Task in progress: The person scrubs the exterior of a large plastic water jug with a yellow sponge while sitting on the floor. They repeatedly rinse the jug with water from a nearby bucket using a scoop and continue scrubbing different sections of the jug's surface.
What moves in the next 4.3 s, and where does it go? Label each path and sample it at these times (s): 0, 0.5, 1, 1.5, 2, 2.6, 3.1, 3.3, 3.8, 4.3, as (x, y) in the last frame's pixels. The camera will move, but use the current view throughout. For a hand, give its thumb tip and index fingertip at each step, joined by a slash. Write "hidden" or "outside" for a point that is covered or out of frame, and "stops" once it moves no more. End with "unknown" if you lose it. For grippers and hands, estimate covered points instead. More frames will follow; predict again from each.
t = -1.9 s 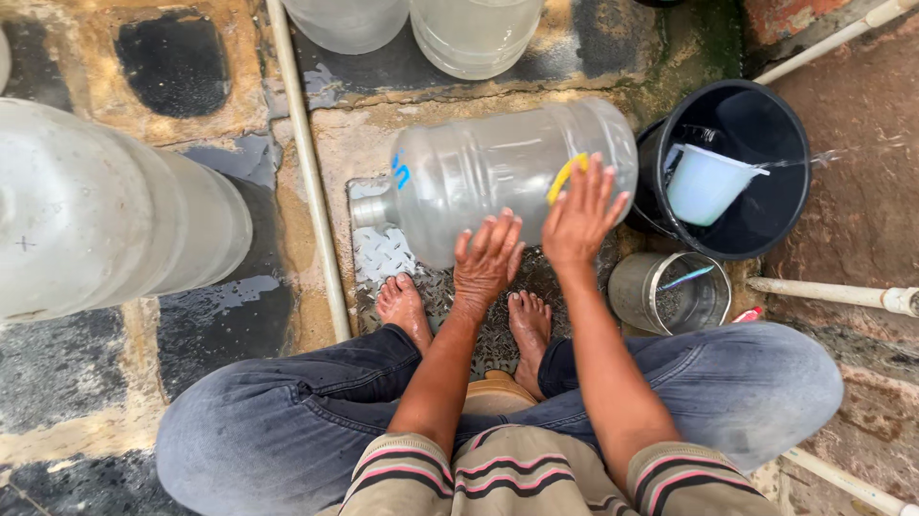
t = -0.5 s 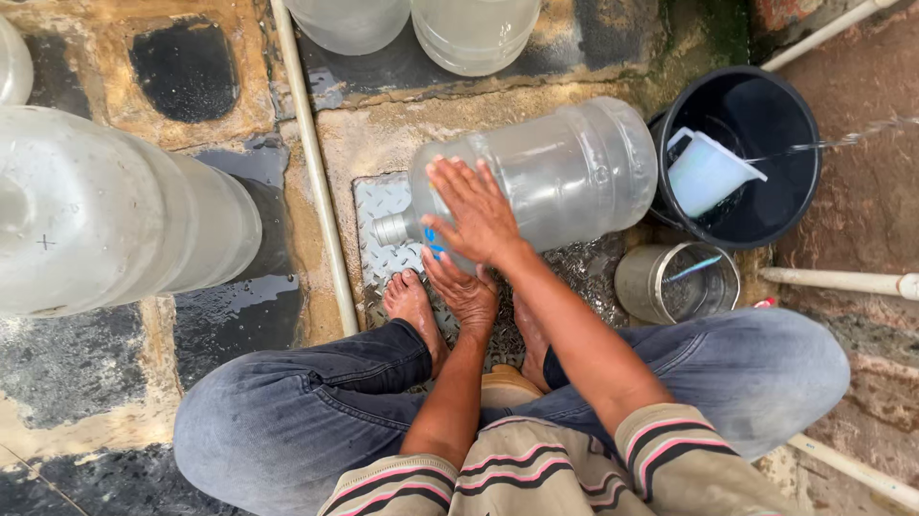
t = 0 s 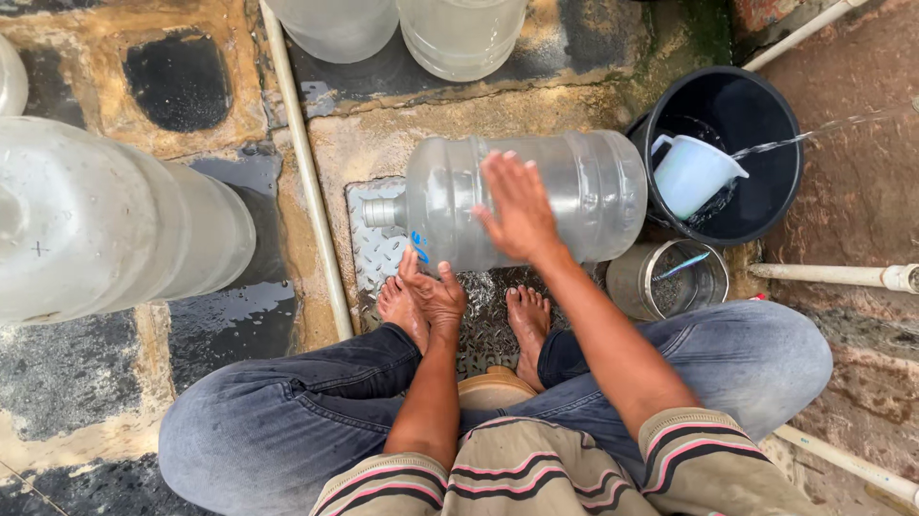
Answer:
large clear water jug with blue US lettering: (517, 199) (475, 205) (463, 147) (482, 110) (482, 110) (486, 110) (511, 130) (502, 133) (474, 133) (479, 105)
small yellow sponge: hidden (569, 159) (531, 65) (539, 164) (470, 149) (453, 82) hidden hidden hidden (486, 121)
light blue plastic scoop mug: (694, 175) (694, 175) (694, 175) (694, 175) (688, 155) (655, 139) (687, 50) outside (758, 40) (699, 164)
left hand: (444, 263)/(413, 255) (337, 210)/(349, 214) (499, 108)/(447, 62) (560, 174)/(574, 136) (462, 155)/(476, 112) (514, 85)/(474, 21) (596, 86)/(559, 41) (613, 87)/(569, 22) (548, 66)/(485, 28) (469, 152)/(452, 102)
right hand: (486, 199)/(504, 156) (556, 166)/(574, 142) (509, 120)/(524, 60) (563, 139)/(570, 119) (704, 121)/(730, 157) (680, 144)/(698, 123) (797, 51)/outside outside (787, 68)/(781, 15) (493, 178)/(493, 129)

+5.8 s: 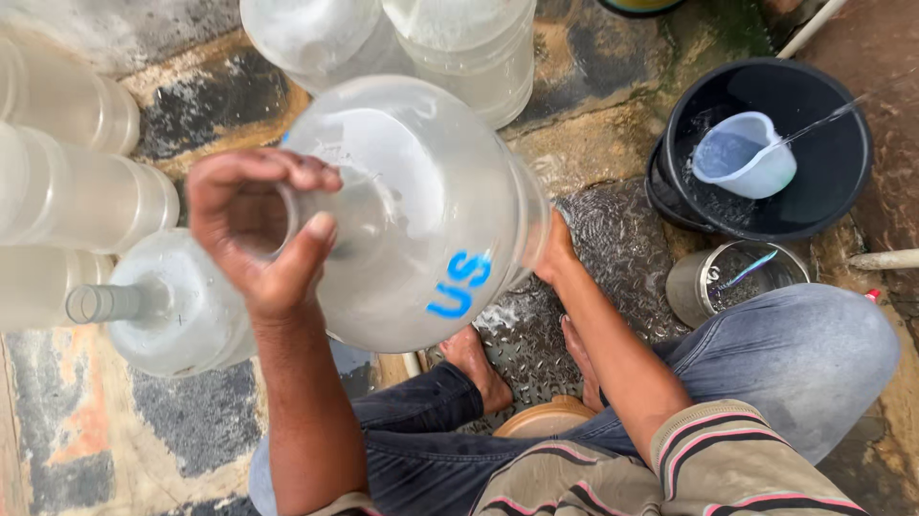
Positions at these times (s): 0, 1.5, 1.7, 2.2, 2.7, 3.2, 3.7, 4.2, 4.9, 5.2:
large clear water jug with blue US lettering: (406, 212) (592, 15) (615, 21) (607, 23) (545, 169) (503, 194) (508, 191) (495, 186) (504, 185) (502, 190)
small yellow sponge: hidden hidden hidden hidden hidden (554, 79) (413, 130) (442, 170) (478, 105) (491, 100)
left hand: (313, 211)/(260, 179) (543, 241)/(528, 197) (539, 238)/(523, 196) (536, 231)/(521, 188) (405, 214)/(404, 162) (456, 204)/(397, 152) (462, 198)/(408, 153) (453, 197)/(400, 153) (461, 198)/(410, 152) (461, 205)/(399, 157)
right hand: (561, 187)/(530, 188) (523, 199)/(506, 204) (512, 196)/(495, 201) (506, 191)/(488, 192) (627, 123)/(603, 111) (551, 100)/(550, 67) (432, 176)/(431, 114) (476, 208)/(456, 165) (497, 120)/(482, 108) (484, 95)/(466, 80)

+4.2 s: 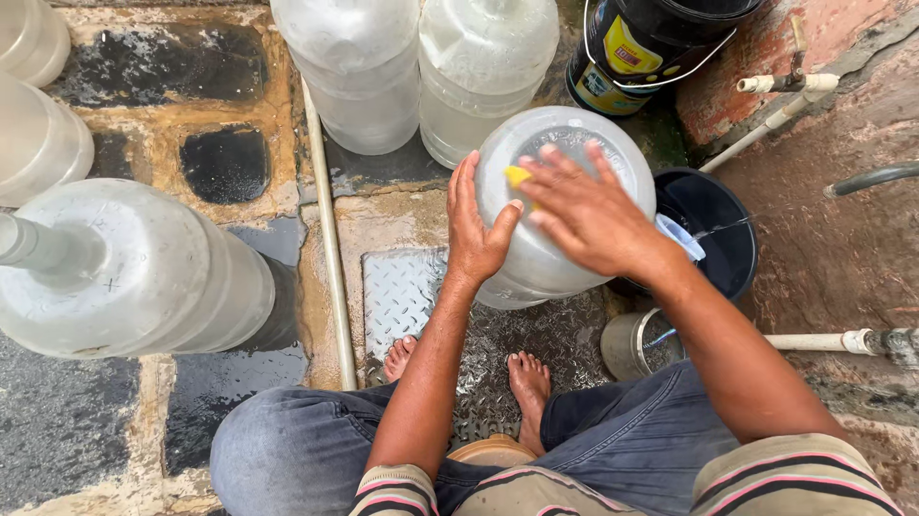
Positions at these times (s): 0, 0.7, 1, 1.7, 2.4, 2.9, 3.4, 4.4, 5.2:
large clear water jug with blue US lettering: (557, 208) (566, 209) (561, 213) (557, 202) (560, 203) (565, 202) (562, 206) (569, 189) (557, 189)
small yellow sponge: (520, 179) (572, 134) (576, 134) (582, 205) (576, 187) (567, 213) (636, 177) (523, 143) (634, 181)
left hand: (515, 208)/(474, 154) (523, 210)/(483, 156) (525, 215)/(474, 157) (516, 208)/(475, 157) (523, 208)/(480, 154) (527, 207)/(484, 155) (522, 208)/(489, 156) (584, 276)/(597, 235) (573, 282)/(572, 202)
right hand: (545, 221)/(530, 179) (584, 151)/(576, 137) (572, 128)/(561, 111) (589, 206)/(584, 200) (583, 185)/(578, 181) (572, 213)/(577, 206) (642, 153)/(651, 150) (565, 155)/(555, 140) (636, 199)/(630, 182)

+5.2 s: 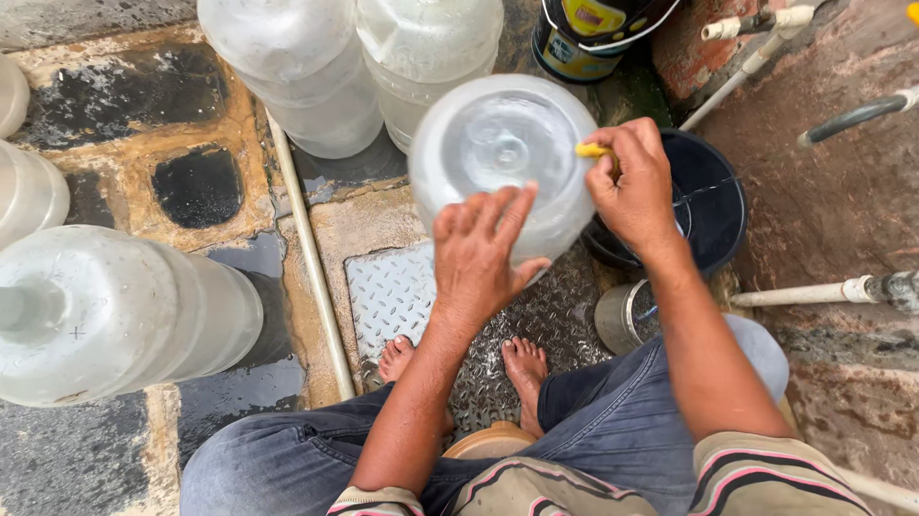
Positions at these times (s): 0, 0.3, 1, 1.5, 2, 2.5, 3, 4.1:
large clear water jug with blue US lettering: (505, 175) (443, 188) (456, 204) (498, 190) (501, 174) (473, 207) (436, 249) (473, 242)
small yellow sponge: (590, 149) (557, 259) (585, 202) (556, 189) (525, 214) (512, 184) (482, 208) (442, 245)
left hand: (540, 268)/(521, 187) (458, 248)/(403, 173) (363, 278)/(328, 231) (525, 163)/(512, 115) (535, 152)/(498, 99) (396, 186)/(364, 171) (287, 268)/(273, 271) (438, 256)/(418, 238)
right hand: (596, 168)/(587, 151) (564, 242)/(550, 245) (594, 170)/(574, 175) (496, 222)/(520, 174) (487, 247)/(506, 197) (530, 207)/(534, 175) (472, 236)/(479, 201) (441, 267)/(433, 233)

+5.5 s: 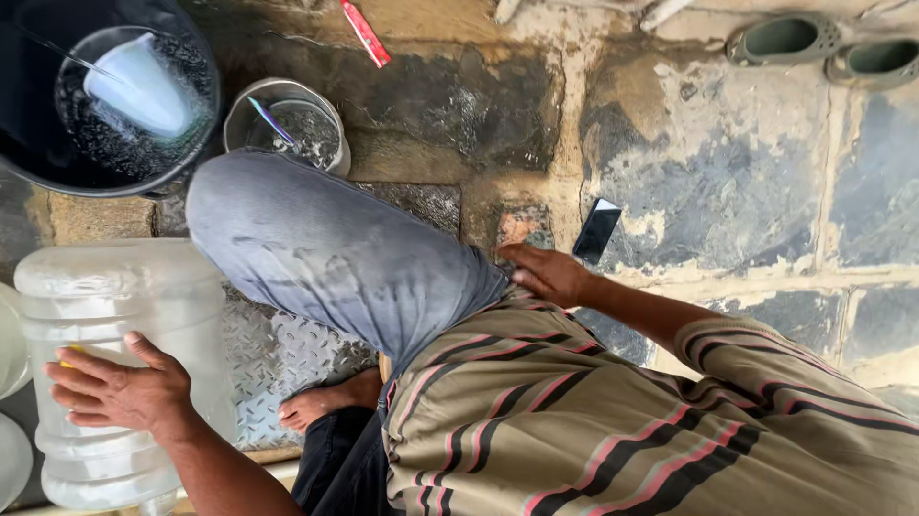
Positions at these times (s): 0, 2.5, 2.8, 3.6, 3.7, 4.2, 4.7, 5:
large clear water jug with blue US lettering: (126, 365) (167, 351) (159, 344) (190, 349) (185, 346) (167, 336) (189, 353) (176, 343)
small yellow sponge: (72, 355) hidden (172, 381) (157, 322) (156, 320) (139, 328) (139, 302) (99, 396)
light blue plastic scoop mug: (141, 86) (141, 86) (141, 86) (141, 86) (177, 97) (223, 69) (149, 148) (166, 65)
left hand: (135, 340)/(62, 354) (185, 421)/(148, 440) (244, 394)/(211, 443) (200, 319)/(152, 317) (201, 318)/(150, 319) (184, 309)/(133, 320) (184, 274)/(126, 296) (129, 363)/(85, 385)
right hand: (521, 278)/(506, 254) (150, 349)/(103, 317) (208, 388)/(160, 364) (80, 134)/(77, 120) (104, 73)/(107, 48) (181, 43)/(196, 29) (84, 176)/(30, 186) (102, 97)/(36, 82)

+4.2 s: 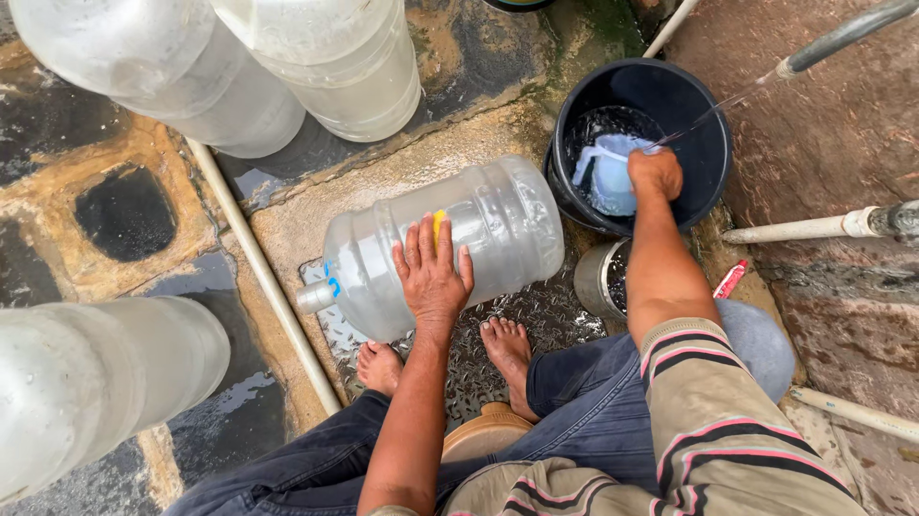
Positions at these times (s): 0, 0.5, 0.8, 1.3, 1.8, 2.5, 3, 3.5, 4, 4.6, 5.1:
large clear water jug with blue US lettering: (438, 247) (424, 264) (433, 253) (420, 254) (415, 245) (458, 229) (448, 243) (414, 257) (391, 212) (402, 229) (424, 217)
small yellow sponge: (438, 225) (461, 218) (370, 216) (414, 201) (479, 207) (485, 163) (427, 205) (503, 207) (447, 172) (426, 174) (425, 186)
light blue plastic scoop mug: (617, 172) (577, 182) (634, 161) (641, 158) stops
left hand: (464, 249)/(445, 219) (498, 242)/(462, 207) (408, 229)/(375, 202) (444, 229)/(413, 199) (495, 235)/(473, 195) (391, 254)/(361, 235) (395, 315)/(363, 310) (419, 262)/(384, 236) (451, 305)/(423, 282) (390, 284)/(324, 267) (415, 296)/(364, 286)
right hand: (640, 152)/(652, 155) (591, 185)/(574, 159) (644, 170)/(643, 135) (502, 226)/(528, 197) (505, 261)/(543, 240) (475, 205)/(492, 164) (430, 234)/(428, 198) (487, 228)/(507, 193) (434, 207)/(438, 170) (404, 222)/(408, 176) (417, 225)/(427, 177)

